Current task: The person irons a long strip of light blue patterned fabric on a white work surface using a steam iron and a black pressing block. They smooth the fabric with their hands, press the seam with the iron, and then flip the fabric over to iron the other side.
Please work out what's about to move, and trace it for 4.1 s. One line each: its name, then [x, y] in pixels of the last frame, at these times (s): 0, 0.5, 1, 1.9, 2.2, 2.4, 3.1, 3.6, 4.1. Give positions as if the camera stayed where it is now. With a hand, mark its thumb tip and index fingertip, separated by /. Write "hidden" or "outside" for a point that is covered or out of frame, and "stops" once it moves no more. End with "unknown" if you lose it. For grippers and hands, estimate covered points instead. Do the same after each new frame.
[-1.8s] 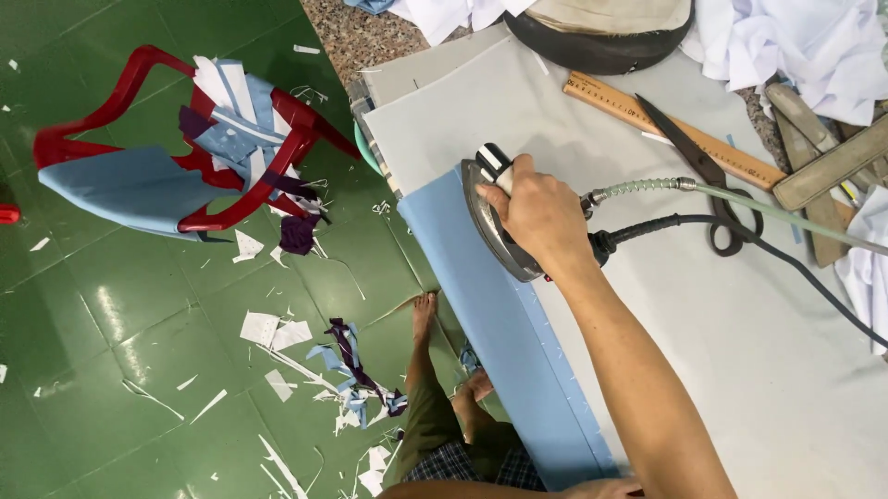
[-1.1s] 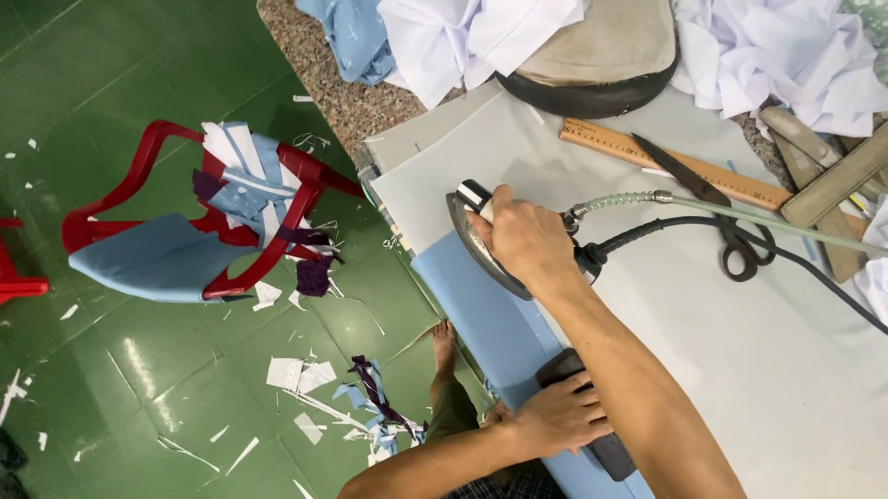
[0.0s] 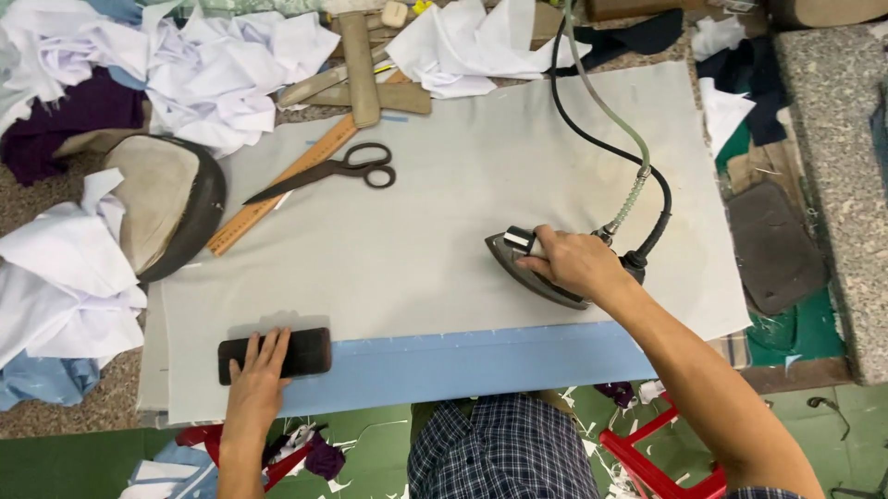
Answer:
steam iron: [552, 269] [619, 251] [612, 253] [600, 253] [602, 251] [607, 250] [557, 292] [490, 342] [449, 339]
black pressing block: [275, 355] [471, 336] [615, 334] [321, 288] [318, 280] stops
left hand: [284, 380]/[286, 329] [488, 361]/[491, 317] [630, 346]/[638, 315] [340, 307]/[330, 278] [521, 345]/[484, 313] [626, 345]/[586, 306] [438, 381]/[408, 356] [435, 373]/[404, 346] [401, 374]/[369, 348]
right hand: [520, 263]/[550, 244] [646, 293]/[640, 245] [597, 250]/[611, 220] [590, 243]/[612, 226] [587, 247]/[609, 229] [589, 243]/[607, 225] [554, 297]/[552, 258] [480, 375]/[473, 331] [437, 374]/[435, 330]

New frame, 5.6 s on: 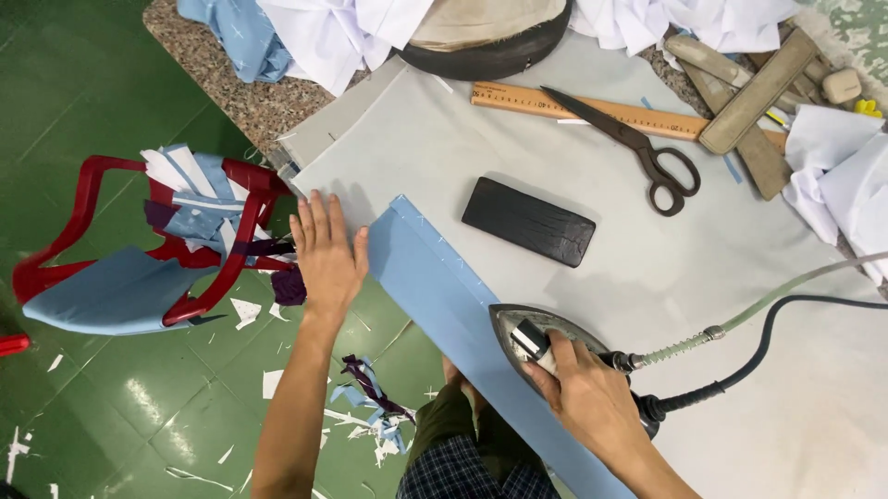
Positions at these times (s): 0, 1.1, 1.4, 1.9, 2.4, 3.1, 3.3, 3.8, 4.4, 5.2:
steam iron: [558, 355] [518, 311] [517, 307] [499, 288] [503, 291] [729, 431] [773, 462] [791, 479] [790, 486] [776, 473]
black pressing block: [529, 222] [529, 222] [529, 222] [529, 222] [529, 222] [521, 219] [550, 294] [578, 395] [496, 275] [496, 275]
left hand: [363, 227]/[331, 196] [376, 226]/[351, 187] [432, 289]/[429, 239] [413, 270]/[405, 217] [411, 264]/[405, 216] [532, 253]/[565, 215] [556, 331]/[589, 299] [564, 430]/[619, 418] [615, 492]/[604, 442] outside
right hand: [529, 369]/[553, 335] [487, 328]/[515, 294] [486, 325]/[513, 291] [468, 305]/[497, 272] [465, 304]/[498, 274] [721, 426]/[746, 410] [768, 450]/[791, 440] [783, 459]/[800, 448] [781, 460]/[793, 442] [772, 444]/[783, 434]

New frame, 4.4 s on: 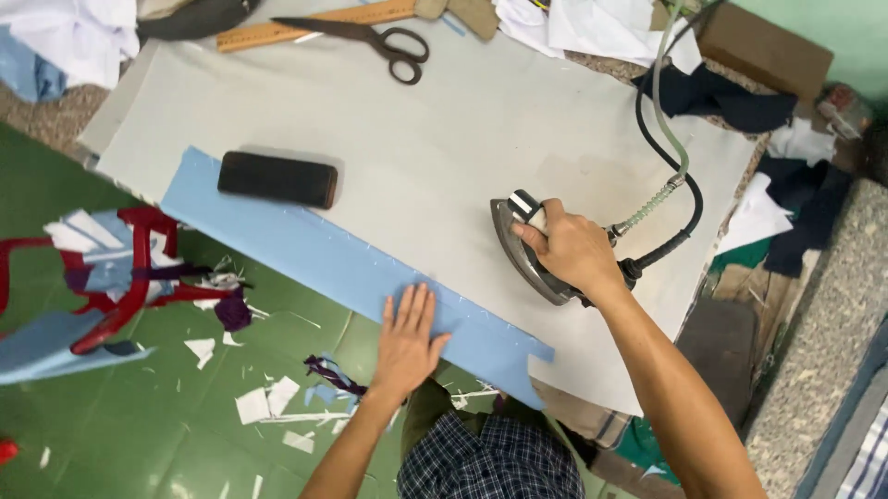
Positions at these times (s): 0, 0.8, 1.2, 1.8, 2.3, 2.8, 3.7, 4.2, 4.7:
steam iron: [544, 252] [548, 242] [547, 240] [504, 272] [446, 290] [477, 302] [540, 325] [538, 336] [536, 327]
black pressing block: [277, 180] [277, 180] [277, 180] [277, 180] [277, 180] [277, 180] [277, 180] [289, 183] [401, 270]
left hand: [452, 333]/[435, 296] [560, 380]/[530, 340] [558, 368]/[528, 323] [588, 388]/[546, 351] [590, 394]/[550, 355] [599, 403]/[561, 362] [351, 268]/[341, 237] [305, 214]/[320, 166] [397, 302]/[436, 267]
right hand: [515, 228]/[545, 219] [525, 226]/[546, 220] [524, 228]/[545, 220] [471, 276]/[490, 259] [401, 299]/[431, 286] [440, 310]/[467, 297] [502, 342]/[529, 323] [501, 345]/[525, 320] [510, 345]/[520, 320]

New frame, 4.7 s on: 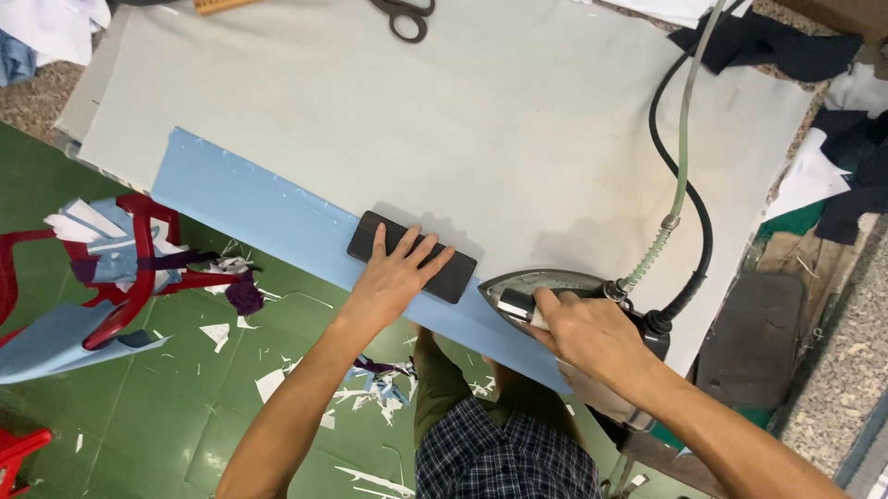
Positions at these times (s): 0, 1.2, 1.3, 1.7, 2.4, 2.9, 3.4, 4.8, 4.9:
steam iron: [558, 308] [764, 346] stops
black pressing block: [412, 256] [482, 271] [419, 230] [178, 76] [93, 52] stops
light blue patterned fabric piece: [358, 256] [358, 256] [358, 256] [358, 256] [368, 262] [360, 263] [321, 275] [420, 171] [418, 174]
left hand: [410, 289]/[450, 250] [487, 302]/[518, 256] [422, 260]/[452, 210] [201, 100]/[176, 53] [236, 168]/[236, 123] [202, 170]/[197, 164] [104, 151]/[100, 133] [233, 201]/[214, 160] [234, 205]/[219, 165]
right hand: [534, 333]/[544, 305] [740, 303]/[791, 288] [679, 291]/[714, 276] [506, 269]/[521, 256] [529, 306]/[539, 293] [520, 308]/[535, 281] [525, 359]/[525, 358] [530, 328]/[551, 317] [529, 333]/[549, 320]

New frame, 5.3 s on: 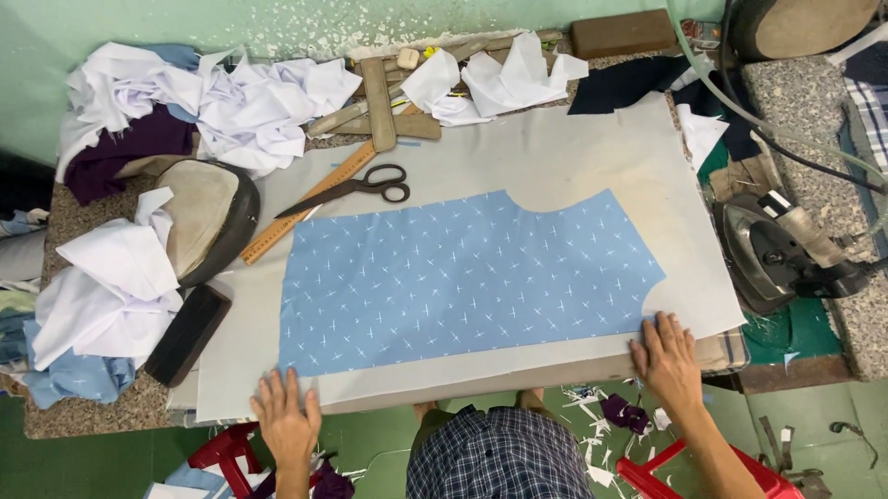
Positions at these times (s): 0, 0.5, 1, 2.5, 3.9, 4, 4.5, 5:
steam iron: [774, 249] [774, 249] [774, 249] [774, 249] [774, 249] [763, 250] [769, 251] [521, 261]
black pressing block: [187, 335] [187, 335] [187, 335] [187, 335] [660, 296] [663, 298] [518, 295] [304, 271]
left hand: [312, 391]/[288, 368] [474, 341]/[457, 310] [404, 326]/[383, 302] [273, 287]/[233, 268] [663, 322]/[663, 281] [667, 325]/[666, 282] [532, 317]/[510, 280] [323, 277]/[301, 261]
right hand: [632, 348]/[645, 319] [533, 315]/[537, 295] [504, 320]/[505, 292] [490, 312]/[494, 286] [810, 292]/[829, 253] [827, 284]/[822, 251] [768, 235]/[780, 222] [496, 255]/[509, 232]

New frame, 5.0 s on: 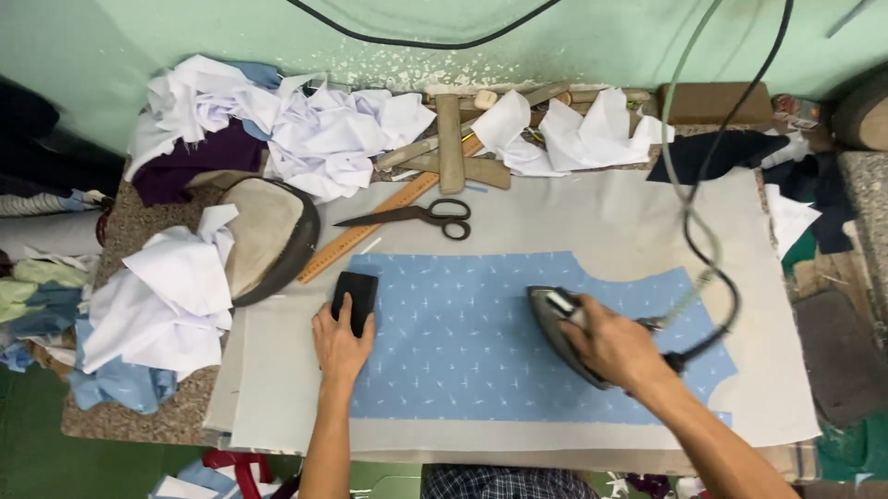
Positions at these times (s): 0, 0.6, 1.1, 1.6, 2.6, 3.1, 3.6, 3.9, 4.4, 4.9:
steam iron: [583, 335] [452, 306] [595, 330] [672, 331] [620, 332] [432, 333] [434, 317] [433, 317] [371, 268] [407, 267]
black pressing block: [352, 308] [346, 307] [347, 315] [348, 308] [381, 340] [312, 358] [313, 362] [313, 362] [313, 355] [339, 320]
left hand: [369, 315]/[349, 295] [346, 311]/[342, 293] [349, 310]/[340, 293] [367, 317]/[340, 290] [401, 341]/[378, 320] [338, 347]/[314, 336] [363, 252]/[367, 237] [338, 247]/[332, 233] [349, 347]/[309, 337] [358, 336]/[340, 314]
right hand: [562, 332]/[576, 306] [414, 285]/[439, 289] [580, 298]/[607, 310] [668, 298]/[693, 309] [606, 337]/[613, 314] [396, 343]/[404, 317] [399, 324]/[411, 300] [398, 325]/[413, 300] [324, 268]/[348, 247] [366, 253]/[391, 250]

